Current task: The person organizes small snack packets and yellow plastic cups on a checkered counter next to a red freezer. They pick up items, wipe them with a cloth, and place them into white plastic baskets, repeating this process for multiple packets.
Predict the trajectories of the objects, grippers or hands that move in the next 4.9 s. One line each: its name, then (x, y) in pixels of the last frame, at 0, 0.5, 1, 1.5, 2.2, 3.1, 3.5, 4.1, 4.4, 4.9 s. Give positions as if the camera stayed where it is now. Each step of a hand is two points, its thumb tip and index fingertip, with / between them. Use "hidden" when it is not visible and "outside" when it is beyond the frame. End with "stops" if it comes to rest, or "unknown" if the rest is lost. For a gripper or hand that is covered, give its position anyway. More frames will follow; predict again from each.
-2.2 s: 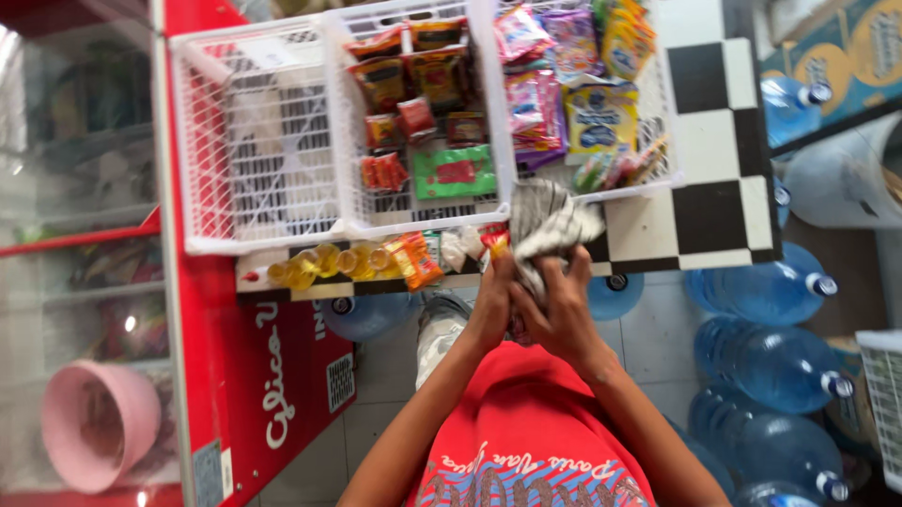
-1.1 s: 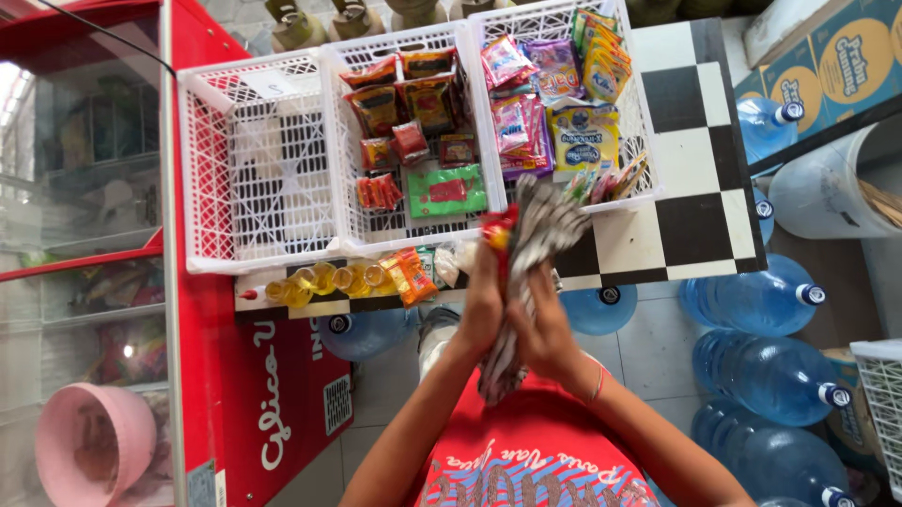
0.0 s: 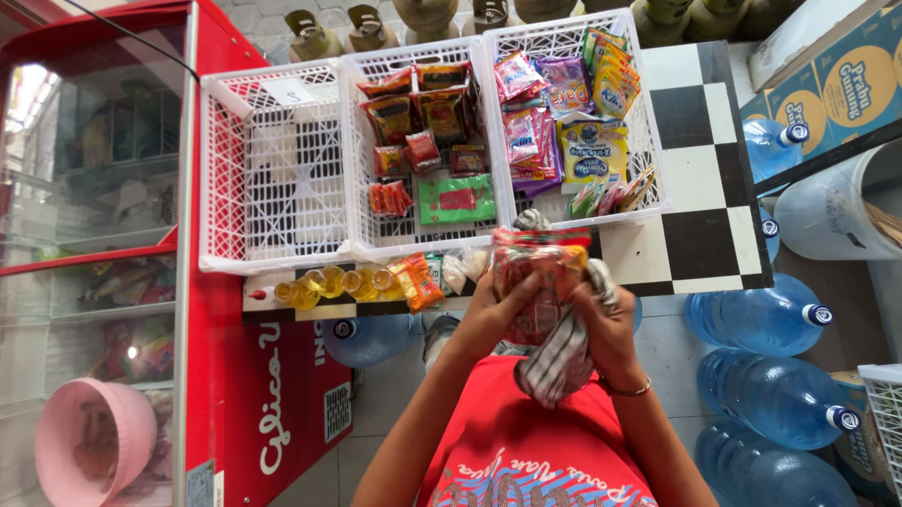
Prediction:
checkered cloth: (564, 345) (545, 301) (553, 299) (560, 269) (572, 296) (629, 280) (584, 329) (517, 342) (562, 313) (522, 345)
bunch of red-orange packets: (537, 282) (524, 251) (527, 255) (505, 233) (527, 255) (563, 291) (537, 279) (451, 258) (525, 291) (492, 269)
left hand: (537, 282)/(542, 260) (534, 288)/(535, 266) (522, 288)/(520, 248) (494, 269)/(527, 255) (531, 276)/(535, 249) (537, 302)/(548, 275) (516, 257)/(510, 217) (427, 283)/(455, 208) (540, 343)/(512, 248) (484, 312)/(485, 231)
right hand: (583, 286)/(572, 272) (549, 263)/(591, 251) (535, 305)/(567, 244) (521, 314)/(512, 272) (573, 281)/(573, 244) (586, 280)/(583, 248) (561, 299)/(569, 263) (503, 330)/(504, 298) (543, 318)/(584, 266) (519, 383)/(522, 310)

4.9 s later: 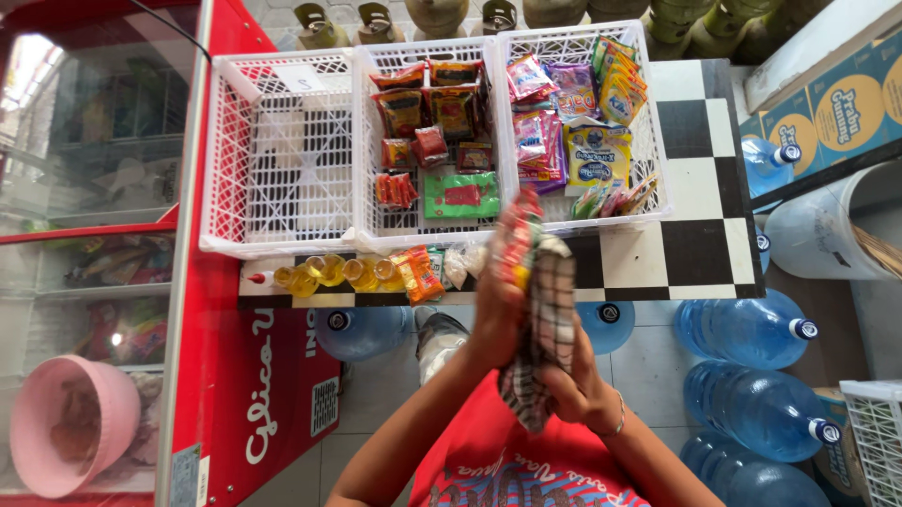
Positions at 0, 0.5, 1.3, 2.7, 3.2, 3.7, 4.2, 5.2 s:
checkered cloth: (547, 324) (566, 316) (649, 335) (567, 313) (473, 263) (401, 224) (402, 226) (339, 176)
bunch of red-orange packets: (519, 251) (538, 260) (549, 298) (496, 261) (461, 240) (412, 220) (405, 220) (360, 198)
left hand: (512, 289)/(510, 215) (511, 295)/(510, 202) (531, 335)/(555, 290) (469, 247)/(460, 235) (409, 216)/(402, 218) (342, 181)/(342, 182) (313, 168)/(302, 165) (321, 182)/(346, 174)
right hand: (542, 361)/(548, 291) (542, 342)/(561, 268) (640, 338)/(655, 282) (551, 267)/(542, 244) (453, 244)/(460, 218) (390, 205)/(396, 199) (393, 217)/(411, 195) (350, 196)/(374, 158)

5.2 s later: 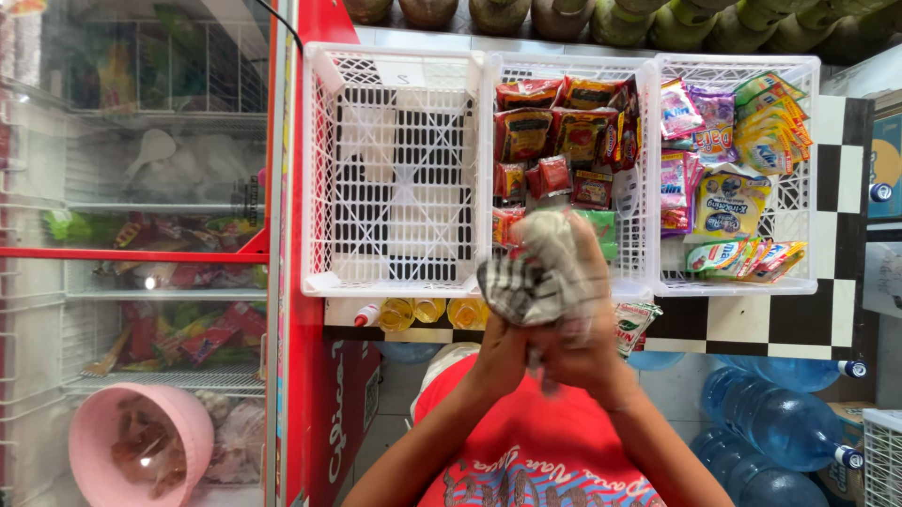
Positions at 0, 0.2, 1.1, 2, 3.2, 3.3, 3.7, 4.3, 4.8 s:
checkered cloth: (536, 275) (551, 299) (538, 309) (470, 214) (487, 213) (511, 222) (621, 300) (656, 382) (668, 400)
bunch of red-orange packets: (512, 260) (496, 249) (453, 262) (421, 232) (355, 101) stops
white and green Daun packets: (633, 323) (633, 323) (633, 323) hidden hidden hidden hidden (648, 328) (666, 345)
left hand: (521, 289)/(538, 268) (478, 271)/(508, 249) (463, 254)/(411, 223) (377, 231)/(415, 217) (366, 136)/(349, 141) (372, 160)/(368, 156) (499, 326)/(493, 317) (635, 338)/(608, 313) (664, 357)/(649, 335)
right hand: (557, 311)/(588, 260) (527, 327)/(550, 265) (549, 322)/(538, 286) (433, 201)/(441, 194) (508, 178)/(498, 171) (537, 180)/(524, 177) (684, 244)/(659, 258) (653, 351)/(655, 329) (670, 366)/(657, 353)

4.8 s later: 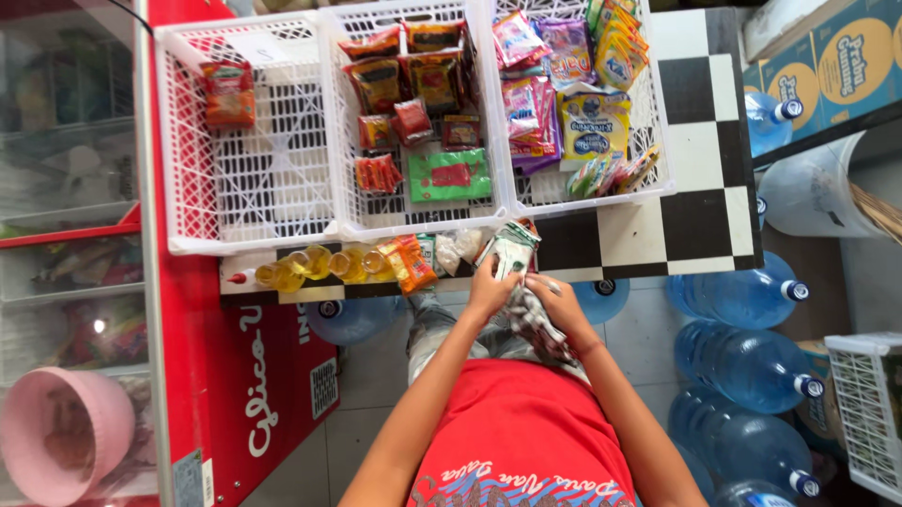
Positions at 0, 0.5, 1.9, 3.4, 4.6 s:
checkered cloth: (536, 317) (549, 253) (575, 277) (515, 290) (554, 360)
white and green Daun packets: (510, 256) (501, 278) (524, 343) hidden (525, 335)
left hand: (519, 272)/(507, 256) (512, 267)/(542, 256) (537, 327)/(530, 272) (498, 320)/(555, 317) (500, 323)/(563, 276)
right hand: (529, 281)/(524, 275) (553, 260)/(562, 224) (591, 245)/(581, 210) (526, 322)/(530, 293) (514, 367)/(564, 332)

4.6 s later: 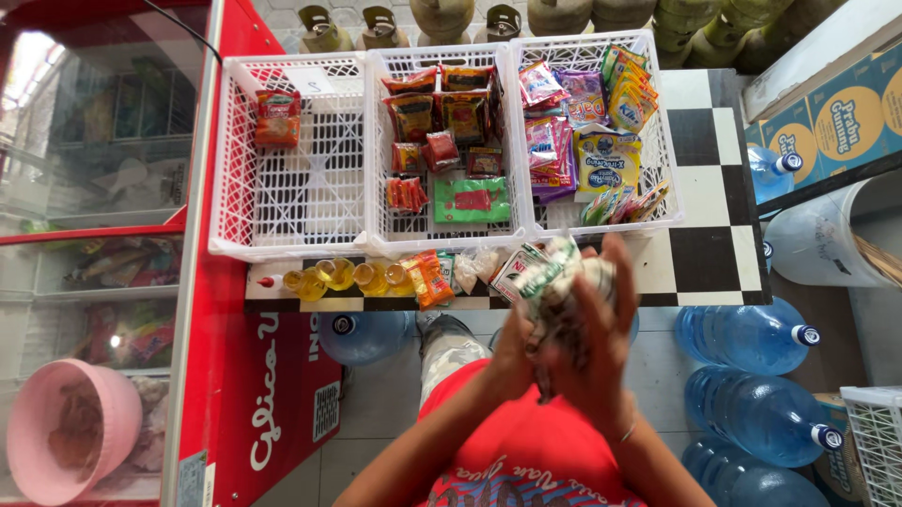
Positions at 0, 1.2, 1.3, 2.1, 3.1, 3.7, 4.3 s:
checkered cloth: (571, 303) (542, 302) (563, 315) (555, 310) (507, 296) (548, 293) (475, 327)
white and green Daun packets: (547, 276) (478, 262) (488, 286) (520, 292) (478, 265) (484, 278) (435, 267)
left hand: (520, 293)/(578, 262) (474, 283)/(493, 215) (464, 289)/(521, 230) (511, 329)/(542, 251) (452, 293)/(495, 214) (474, 281)/(495, 261) (379, 263)/(437, 225)
right hand: (534, 316)/(582, 272) (562, 315)/(557, 290) (572, 302)/(565, 278) (528, 358)/(553, 324) (489, 358)/(523, 296) (541, 292)/(553, 260) (480, 348)/(454, 325)

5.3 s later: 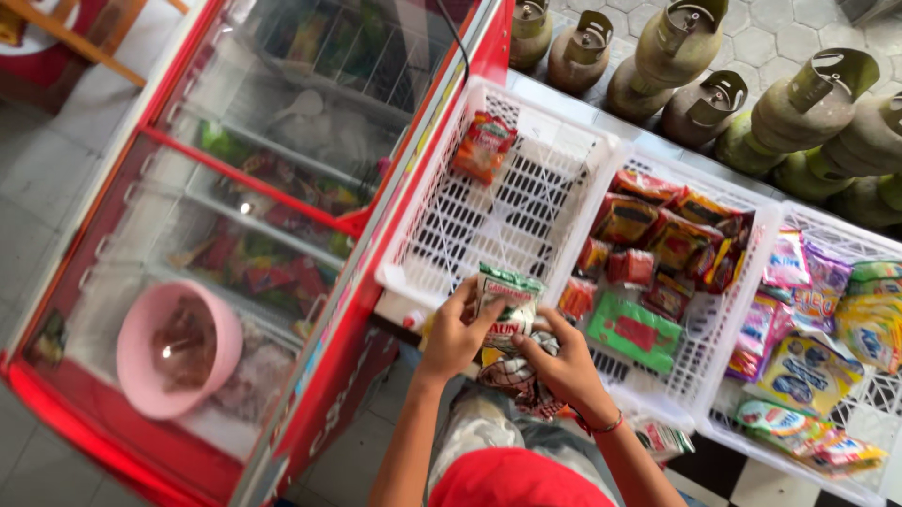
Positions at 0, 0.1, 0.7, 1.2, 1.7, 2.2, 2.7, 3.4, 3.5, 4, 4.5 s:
checkered cloth: (521, 373) (518, 342) (528, 214) (527, 205) (654, 425) outside outside outside outside outside outside
white and green Daun packets: (505, 306) (500, 262) (522, 147) (509, 146) stops
white and green Daun packets: (660, 438) (660, 438) hidden hidden hidden (670, 441) (666, 440) outside outside outside outside
left hand: (500, 303)/(499, 285) (500, 252)/(497, 239) (506, 176)/(503, 160) (498, 177)/(489, 167) (573, 339)/(572, 329) (655, 469)/(646, 421) (650, 456)/(655, 412) outside outside outside outside
right hand: (517, 339)/(519, 316) (509, 293)/(518, 274) (524, 157)/(537, 155) (549, 181)/(552, 172) (733, 408)/(705, 397) outside outside outside outside outside outside

